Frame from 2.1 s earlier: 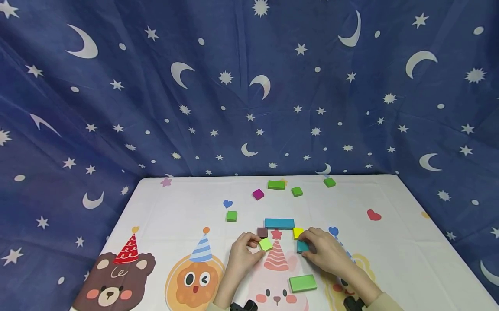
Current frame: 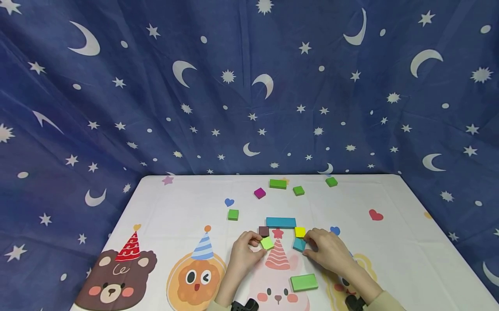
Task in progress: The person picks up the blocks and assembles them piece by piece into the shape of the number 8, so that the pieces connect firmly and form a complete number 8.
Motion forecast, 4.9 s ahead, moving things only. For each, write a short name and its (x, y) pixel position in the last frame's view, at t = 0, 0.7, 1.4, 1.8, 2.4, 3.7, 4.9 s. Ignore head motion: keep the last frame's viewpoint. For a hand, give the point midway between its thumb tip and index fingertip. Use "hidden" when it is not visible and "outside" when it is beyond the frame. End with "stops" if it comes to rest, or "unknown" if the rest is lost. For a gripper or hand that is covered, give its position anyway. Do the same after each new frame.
right hand: (302, 247) (302, 248) (304, 252) (302, 262) (299, 277) (300, 284) (298, 281)

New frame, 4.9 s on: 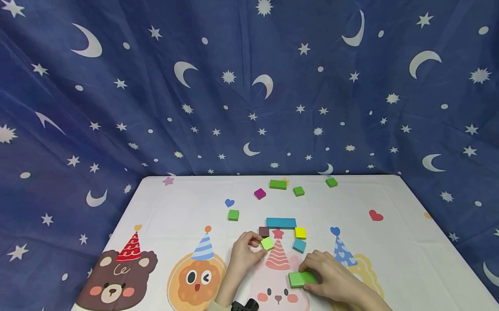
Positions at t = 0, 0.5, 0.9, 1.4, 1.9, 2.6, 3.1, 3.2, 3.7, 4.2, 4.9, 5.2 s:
long green rectangular block: (302, 278) (297, 272) (293, 267) (290, 261) (288, 255) (286, 252) stops
right hand: (298, 281) (292, 273) (290, 268) (287, 262) (285, 257) (283, 254) stops

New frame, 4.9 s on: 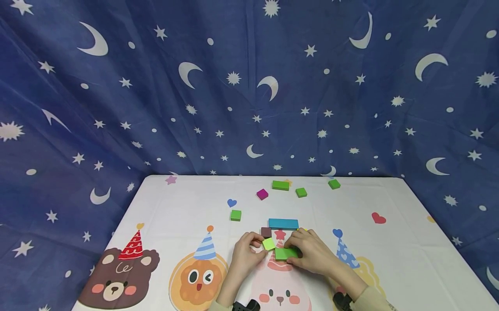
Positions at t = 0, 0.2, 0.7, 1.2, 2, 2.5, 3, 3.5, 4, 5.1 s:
left hand: (264, 246) (264, 246) (262, 244) (259, 238) (262, 223) (267, 219) (272, 220) stops
right hand: (284, 255) (284, 255) (284, 255) (289, 250) (305, 229) (310, 223) (315, 218) (320, 210) (328, 198) (334, 182)

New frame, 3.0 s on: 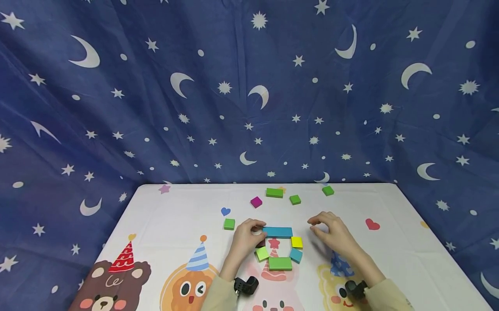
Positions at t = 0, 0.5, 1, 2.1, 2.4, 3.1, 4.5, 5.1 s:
right hand: (308, 225) (313, 218) (322, 205) (327, 188) (328, 187) (329, 189) (326, 188) (323, 190)

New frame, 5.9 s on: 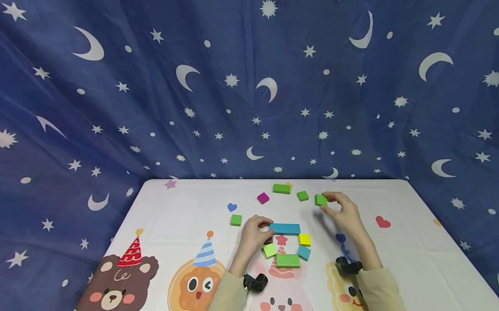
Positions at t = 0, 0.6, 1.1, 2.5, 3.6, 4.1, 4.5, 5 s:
small green square block: (320, 200) (313, 206) (309, 211) (303, 219) stops
left hand: (273, 226) (273, 227) (273, 227) (273, 227) (273, 227) (272, 225) (270, 225) (257, 220)
right hand: (322, 201) (314, 207) (310, 212) (303, 219) stops

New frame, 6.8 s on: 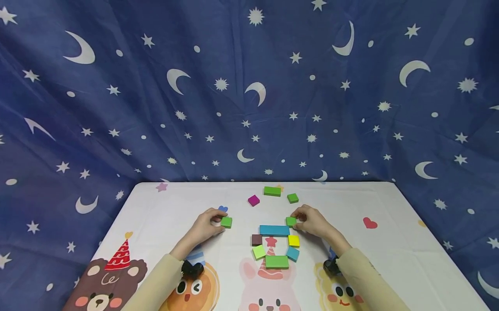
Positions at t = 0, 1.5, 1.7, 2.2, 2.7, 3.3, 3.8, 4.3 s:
small green square block: (226, 222) (228, 220) (231, 219) (236, 217) (245, 215) (253, 215) (257, 219) (257, 221)
left hand: (225, 222) (226, 220) (229, 219) (234, 216) (242, 215) (251, 215) (255, 218) (255, 220)

